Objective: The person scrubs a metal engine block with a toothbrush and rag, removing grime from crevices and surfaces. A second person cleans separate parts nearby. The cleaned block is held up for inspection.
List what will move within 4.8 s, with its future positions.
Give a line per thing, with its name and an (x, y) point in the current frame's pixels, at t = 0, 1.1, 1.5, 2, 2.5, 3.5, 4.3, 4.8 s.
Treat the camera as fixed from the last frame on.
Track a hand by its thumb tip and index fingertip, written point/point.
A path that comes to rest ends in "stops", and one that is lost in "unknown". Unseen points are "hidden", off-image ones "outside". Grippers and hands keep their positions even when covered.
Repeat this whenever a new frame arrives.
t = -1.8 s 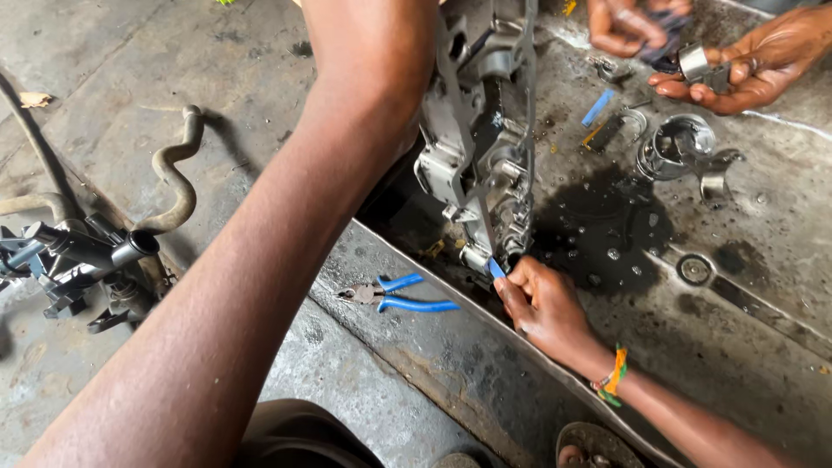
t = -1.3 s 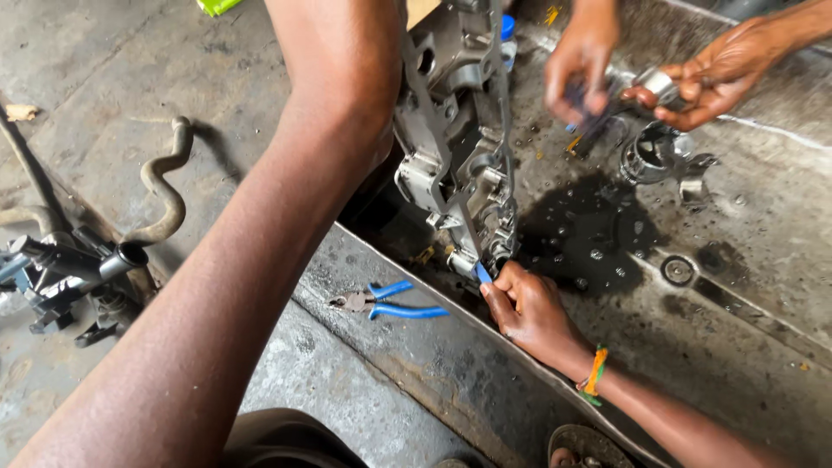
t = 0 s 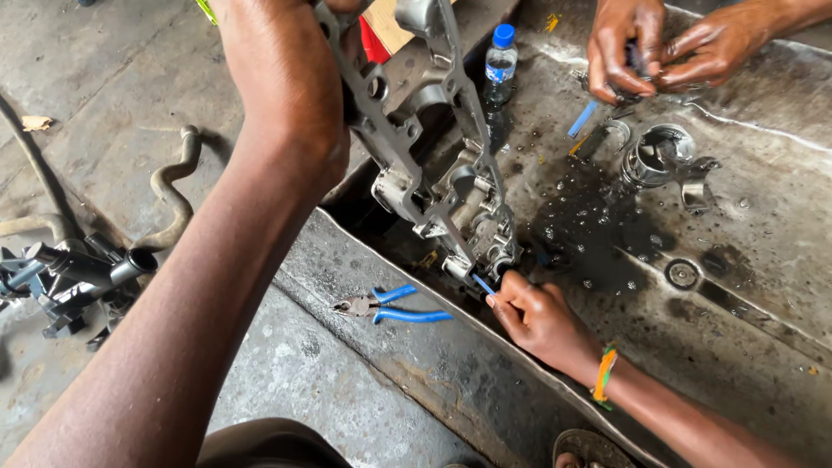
grey metal engine block frame: hidden (448, 135) (388, 140) (363, 163) (382, 158) (374, 152) (377, 160) (327, 182)
thin blue scraping tool: (484, 285) (502, 273) (535, 293) (558, 258) (510, 241) (515, 263) (522, 278) (578, 247)
right hand: (494, 297)/(511, 302) (510, 290)/(517, 294) (548, 308)/(551, 308) (571, 256)/(573, 251) (528, 241)/(526, 235) (535, 262)/(532, 260) (542, 286)/(530, 284) (578, 266)/(573, 267)

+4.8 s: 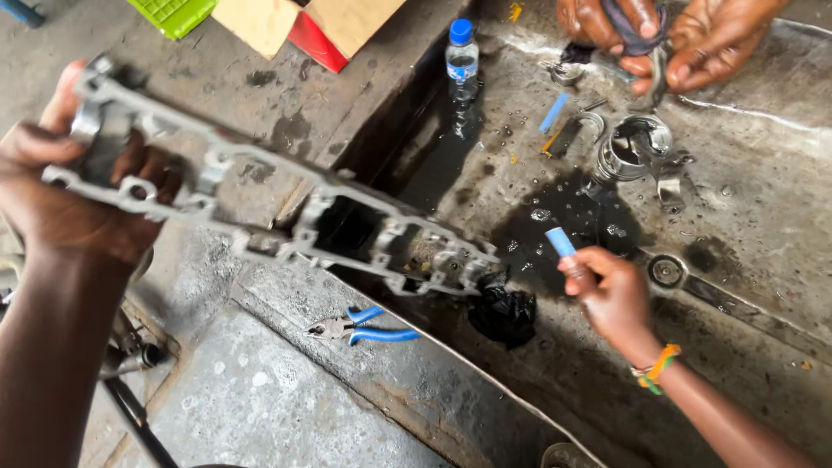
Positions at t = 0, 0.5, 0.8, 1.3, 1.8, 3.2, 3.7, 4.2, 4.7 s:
grey metal engine block frame: (279, 205) (250, 227) (240, 230) (247, 227) (256, 217) (255, 213) (250, 218) (258, 206) (264, 202)
thin blue scraping tool: (562, 244) (489, 241) (493, 243) (507, 243) (517, 251) (484, 255) (480, 254) (486, 220) (481, 227)
left hand: (59, 133)/(101, 105) (14, 194)/(46, 139) (14, 202)/(44, 145) (21, 199)/(55, 148) (22, 166)/(59, 104) (55, 145)/(82, 94) (53, 166)/(80, 113) (52, 139)/(83, 82) (58, 123)/(93, 68)
right hand: (562, 264)/(558, 265) (484, 256)/(485, 260) (485, 258)/(482, 260) (498, 257)/(492, 256) (509, 258)/(504, 265) (471, 260)/(462, 240) (469, 260)/(462, 240) (461, 236)/(456, 223) (455, 237)/(453, 232)

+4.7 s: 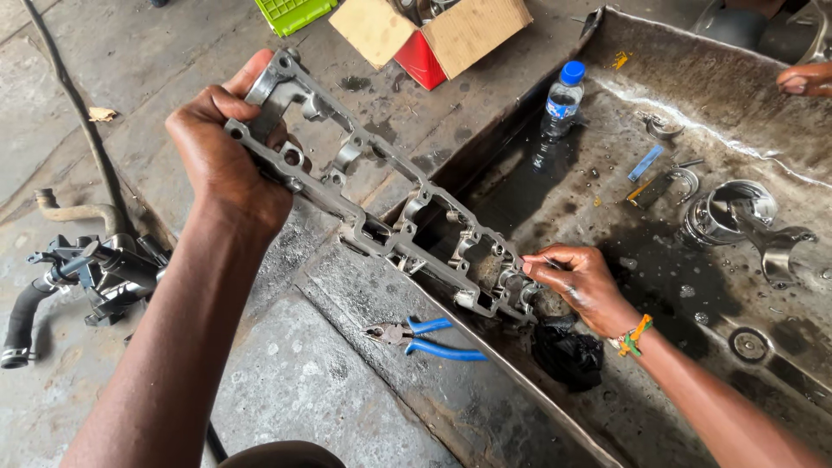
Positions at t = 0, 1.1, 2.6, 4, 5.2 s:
grey metal engine block frame: (380, 202) (419, 187) (449, 238) (513, 256) (503, 220)
thin blue scraping tool: (556, 264) (624, 306) hidden hidden hidden
black rag: (568, 355) (568, 355) hidden (601, 281) (613, 143)
left hand: (235, 99)/(270, 55) (266, 60)/(283, 63) (373, 65)/(400, 95) (529, 0)/(571, 35) (476, 19)/(506, 51)
right hand: (529, 269)/(526, 263) (615, 322)/(606, 284) (584, 307)/(558, 275) (576, 275)/(596, 261) (569, 164)/(581, 142)

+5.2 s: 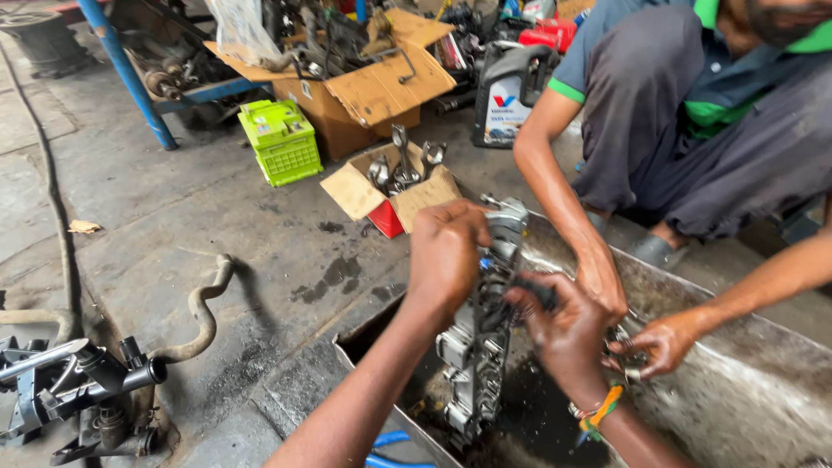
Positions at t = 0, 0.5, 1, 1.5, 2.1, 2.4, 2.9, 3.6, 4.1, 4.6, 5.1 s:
grey metal engine block frame: (481, 331) (485, 334) (495, 332) (484, 341) (490, 333) (491, 328) (487, 330) (471, 354) (493, 358) (479, 343) (479, 312)
black rag: (534, 294) (538, 253) (566, 261) (555, 250) (539, 425) (521, 451) (546, 439) (475, 226) (511, 199) (527, 292) (506, 301)
left hand: (471, 227)/(484, 243) (481, 239)/(493, 253) (502, 226)/(507, 246) (494, 225)/(503, 248) (480, 226)/(499, 240) (484, 242)/(503, 228) (489, 241)/(504, 230) (461, 230)/(494, 236) (480, 233)/(502, 242) (465, 231)/(484, 220) (455, 221)/(476, 232)
right hand: (510, 303)/(516, 291) (525, 268)/(545, 241) (538, 262)/(546, 256) (534, 258)/(553, 245) (535, 427)/(534, 400) outside/(518, 435) (544, 444)/(545, 430) (498, 241)/(464, 223) (512, 225)/(495, 212) (487, 318)/(480, 288) (503, 272)/(479, 281)

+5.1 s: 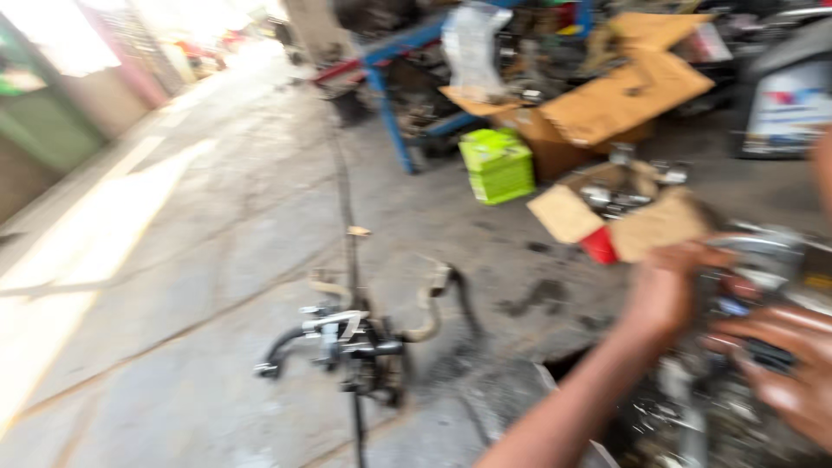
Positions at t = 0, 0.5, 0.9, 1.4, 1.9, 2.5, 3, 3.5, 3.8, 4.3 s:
grey metal engine block frame: (722, 358) (713, 371) (708, 390) (718, 375) (719, 384) (717, 381) (704, 378) stops
black rag: (768, 355) (762, 356) (755, 358) (779, 378) (774, 348) (765, 353) (757, 384) (768, 368) (772, 372) (761, 382)
left hand: (694, 247)/(724, 262) (714, 251)/(729, 249) (694, 256)/(725, 246) (700, 254)/(729, 252) (695, 256)/(723, 264) stops
right hand: (766, 316)/(724, 322) (713, 360)/(716, 345) (710, 348)/(710, 327) (735, 383)/(736, 367) (716, 354)/(709, 335) (714, 349)/(718, 326) (717, 367)/(708, 347) (724, 355)/(711, 336) (726, 357)/(709, 334) (724, 368)/(709, 348)

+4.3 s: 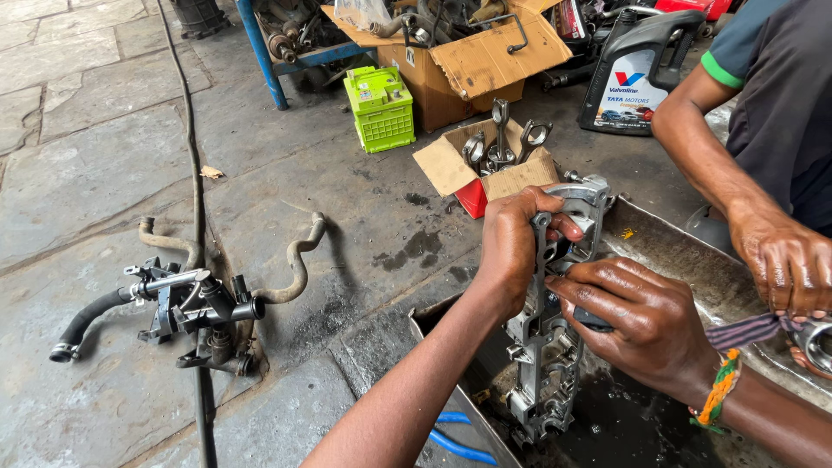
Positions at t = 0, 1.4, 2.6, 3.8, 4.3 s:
black rag: (591, 317) (602, 315) (597, 312) (597, 318) (599, 286)

